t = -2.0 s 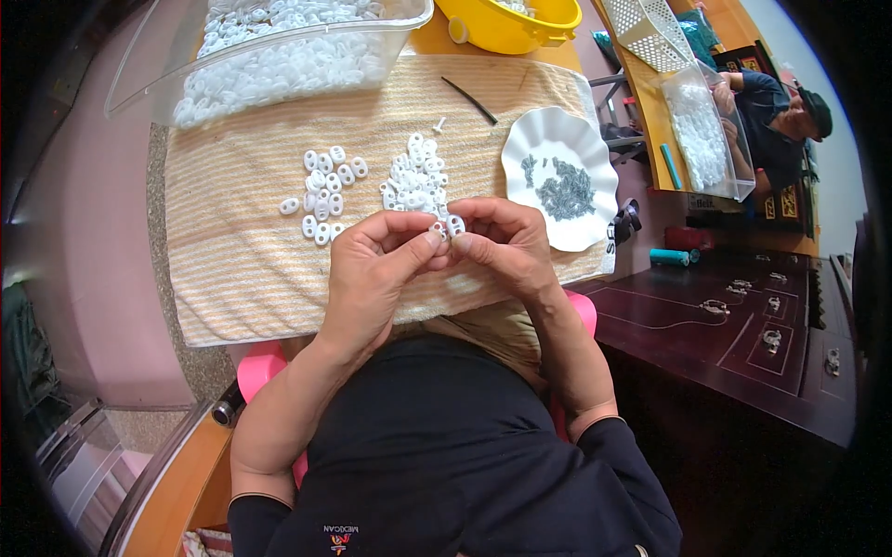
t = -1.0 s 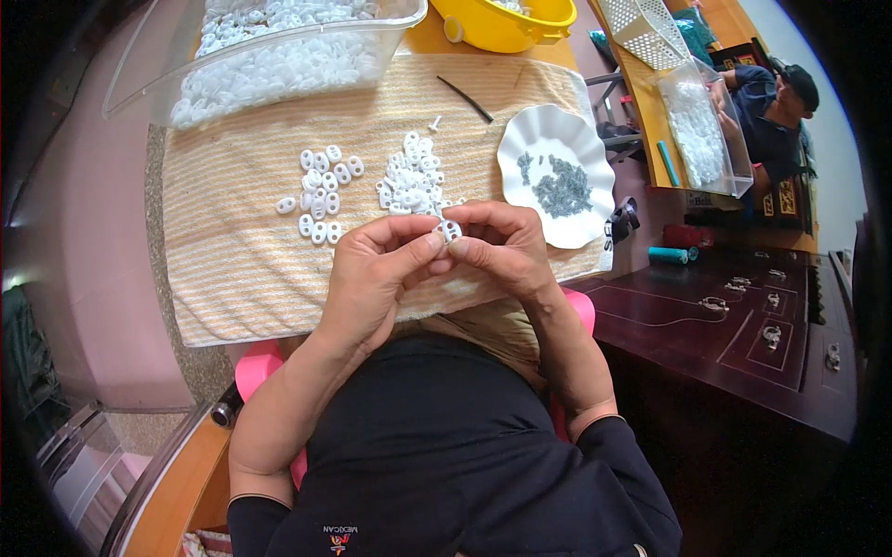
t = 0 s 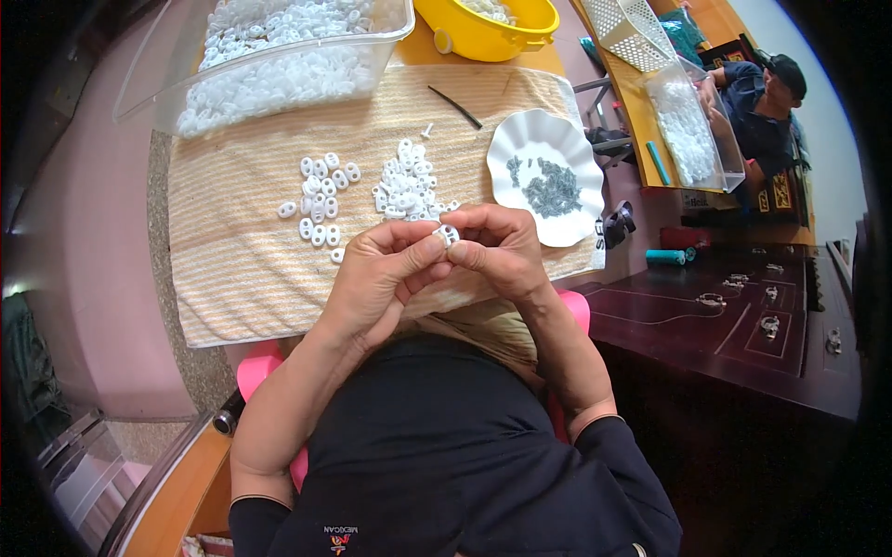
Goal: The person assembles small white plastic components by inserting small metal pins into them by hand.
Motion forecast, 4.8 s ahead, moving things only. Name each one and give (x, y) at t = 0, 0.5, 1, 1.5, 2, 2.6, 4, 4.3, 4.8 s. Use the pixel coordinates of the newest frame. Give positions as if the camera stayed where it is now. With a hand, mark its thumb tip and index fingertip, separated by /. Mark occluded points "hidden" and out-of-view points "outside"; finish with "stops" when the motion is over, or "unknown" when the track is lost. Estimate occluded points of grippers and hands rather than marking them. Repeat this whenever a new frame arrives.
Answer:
white oval two-hole plastic housing: (449, 235) (447, 239) (449, 247) (460, 237) (560, 6) hidden hidden hidden hidden
left hand: (433, 240)/(436, 229) (437, 241)/(433, 237) (443, 250)/(436, 248) (440, 241)/(443, 244) (431, 231)/(433, 236) (483, 282)/(482, 279) (501, 306)/(500, 298) (497, 297)/(492, 296) (490, 285)/(486, 284)
right hand: (453, 248)/(444, 220) (453, 256)/(442, 224) (453, 268)/(443, 232) (462, 248)/(463, 226) (558, 16)/(561, 0) (439, 185)/(435, 168) (389, 201)/(394, 195) stops

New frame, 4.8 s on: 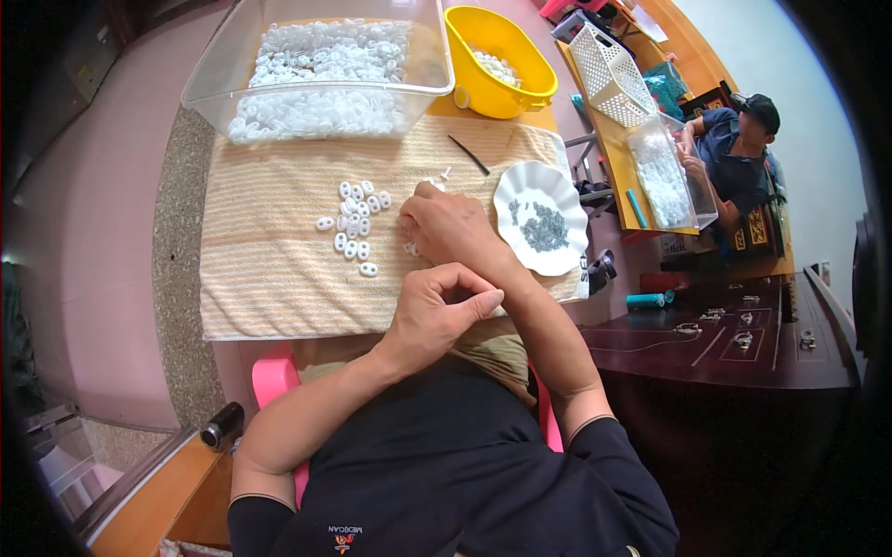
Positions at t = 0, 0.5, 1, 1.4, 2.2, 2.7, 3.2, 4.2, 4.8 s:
left hand: (497, 297)/(493, 297) (491, 291)/(489, 292) (488, 283)/(484, 288) (446, 246)/(441, 241) (434, 239)/(434, 241) (438, 243)/(437, 243) unknown
right hand: (413, 227)/(417, 222) (413, 226)/(420, 221) (417, 222)/(421, 220) (438, 216)/(439, 217) (504, 137)/(502, 129) (501, 140)/(500, 140) (500, 138)/(502, 139) (501, 156)/(500, 155) (472, 225)/(465, 228)

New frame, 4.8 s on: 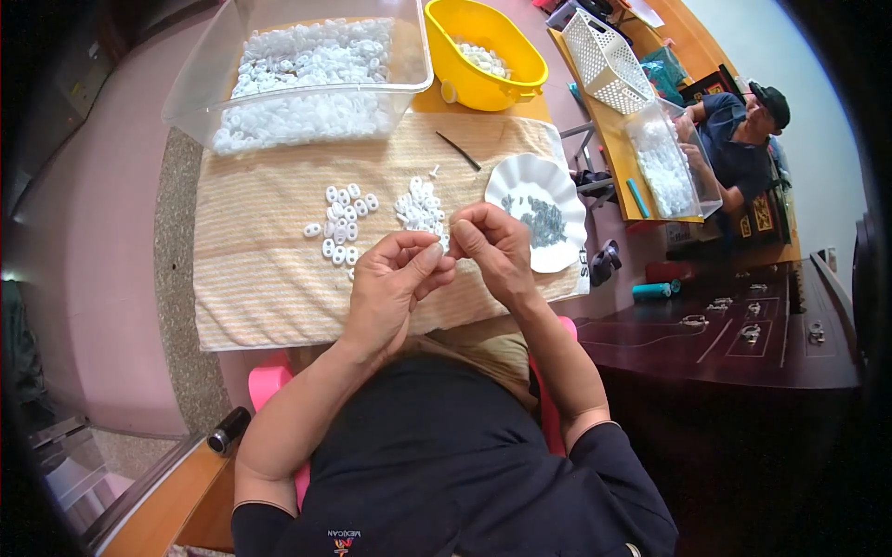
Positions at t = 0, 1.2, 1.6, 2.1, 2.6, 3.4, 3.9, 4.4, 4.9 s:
small white plastic insert: hidden (431, 264) (431, 264) (431, 264) hidden hidden (433, 247) (429, 239) (435, 245)
left hand: (431, 247)/(433, 238) (403, 235)/(398, 224) (407, 257)/(404, 245) (410, 257)/(408, 249) (425, 272)/(427, 264) (423, 263)/(423, 261) (432, 251)/(425, 248) (424, 244)/(425, 234) (428, 248)/(430, 239)
right hand: (461, 223)/(455, 226) (504, 206)/(497, 203) (495, 212)/(490, 208) (490, 214)/(485, 210) (487, 215)/(483, 211) (484, 219)/(480, 212) (481, 222)/(477, 217) (468, 232)/(463, 228) (452, 245)/(446, 238)

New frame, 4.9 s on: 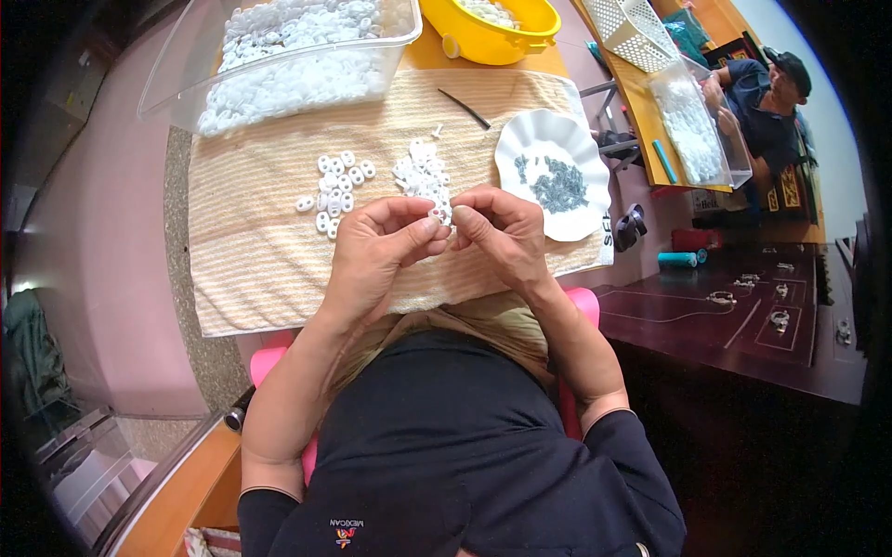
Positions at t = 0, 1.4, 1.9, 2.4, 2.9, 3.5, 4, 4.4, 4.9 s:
left hand: (429, 218)/(433, 208) (434, 221)/(435, 211) (438, 224)/(441, 214) (447, 231)/(448, 221) (444, 228)/(448, 218) (444, 229)/(445, 219) (440, 227)/(444, 216) stops
right hand: (458, 214)/(451, 206) (454, 218)/(446, 214) (457, 220)/(450, 223) (463, 219)/(460, 232) (465, 215)/(455, 220) (463, 221)/(455, 217) (457, 219)/(450, 217) (453, 216)/(446, 215) (463, 212)/(451, 210)

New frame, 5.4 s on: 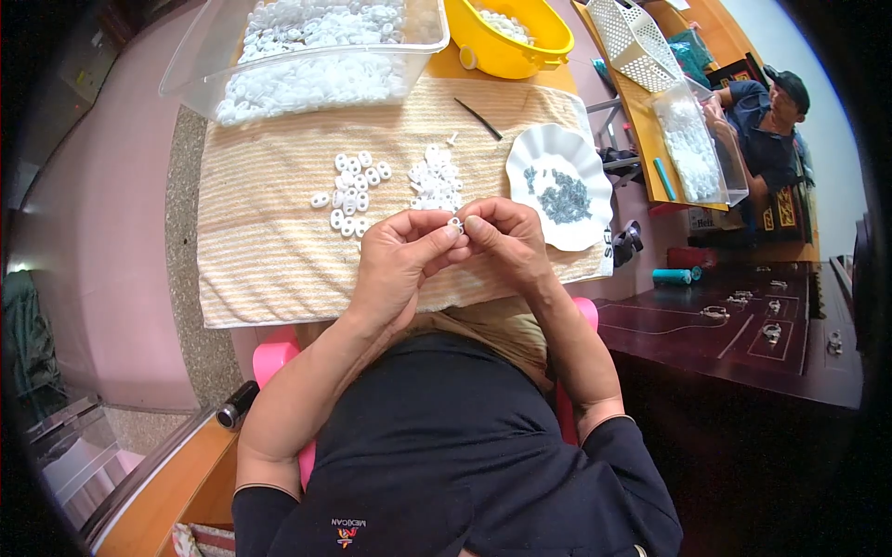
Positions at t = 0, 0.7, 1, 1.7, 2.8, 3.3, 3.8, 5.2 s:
white oval two-hole plastic housing: (383, 170) (383, 170) (383, 170) hidden (385, 171) (414, 183) (434, 184) (435, 199)
small white plastic insert: (454, 223) (451, 220) (413, 186) (367, 161) (345, 154) (365, 164) (379, 171) (413, 189)
left hand: (451, 229)/(453, 220) (446, 224)/(449, 215) (409, 196)/(408, 186) (360, 168)/(357, 159) (339, 160)/(334, 152) (360, 170)/(355, 162) (374, 177)/(371, 169) (401, 194)/(400, 185)
right hand: (471, 220)/(461, 219) (474, 217)/(465, 216) (471, 213)/(466, 211) (452, 213)/(451, 204) (396, 178)/(404, 172) (416, 199)/(424, 190) (437, 194)/(432, 176) (441, 212)/(431, 190)

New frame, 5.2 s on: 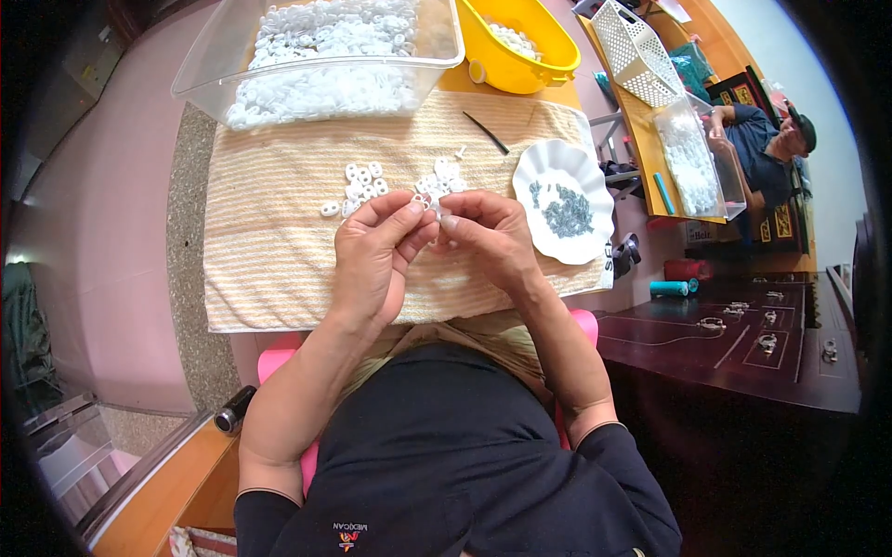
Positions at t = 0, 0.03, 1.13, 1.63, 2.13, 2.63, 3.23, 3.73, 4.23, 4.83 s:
white oval two-hole plastic housing: (443, 212) (443, 213) (458, 207) (457, 210) (457, 215) (456, 219) (454, 223) (458, 224) stops
small white plastic insert: (422, 201) (422, 201) (436, 212) (440, 218) (441, 220) (443, 222) (444, 224) (447, 224) (451, 225) hidden
left hand: (410, 206)/(410, 196) (410, 206)/(410, 196) (429, 215)/(430, 209) (432, 221)/(432, 212) (433, 223)/(434, 215) (437, 224)/(440, 219) (439, 226)/(442, 221) (442, 229)/(446, 223) (443, 228)/(445, 222) (447, 230)/(444, 233)
right hand: (448, 224)/(439, 202) (448, 223)/(440, 202) (461, 217)/(452, 193) (463, 221)/(450, 197) (463, 225)/(451, 202) (462, 231)/(450, 208) (460, 235)/(448, 212) (463, 235)/(451, 213) (463, 234)/(451, 215) (460, 247)/(451, 218)

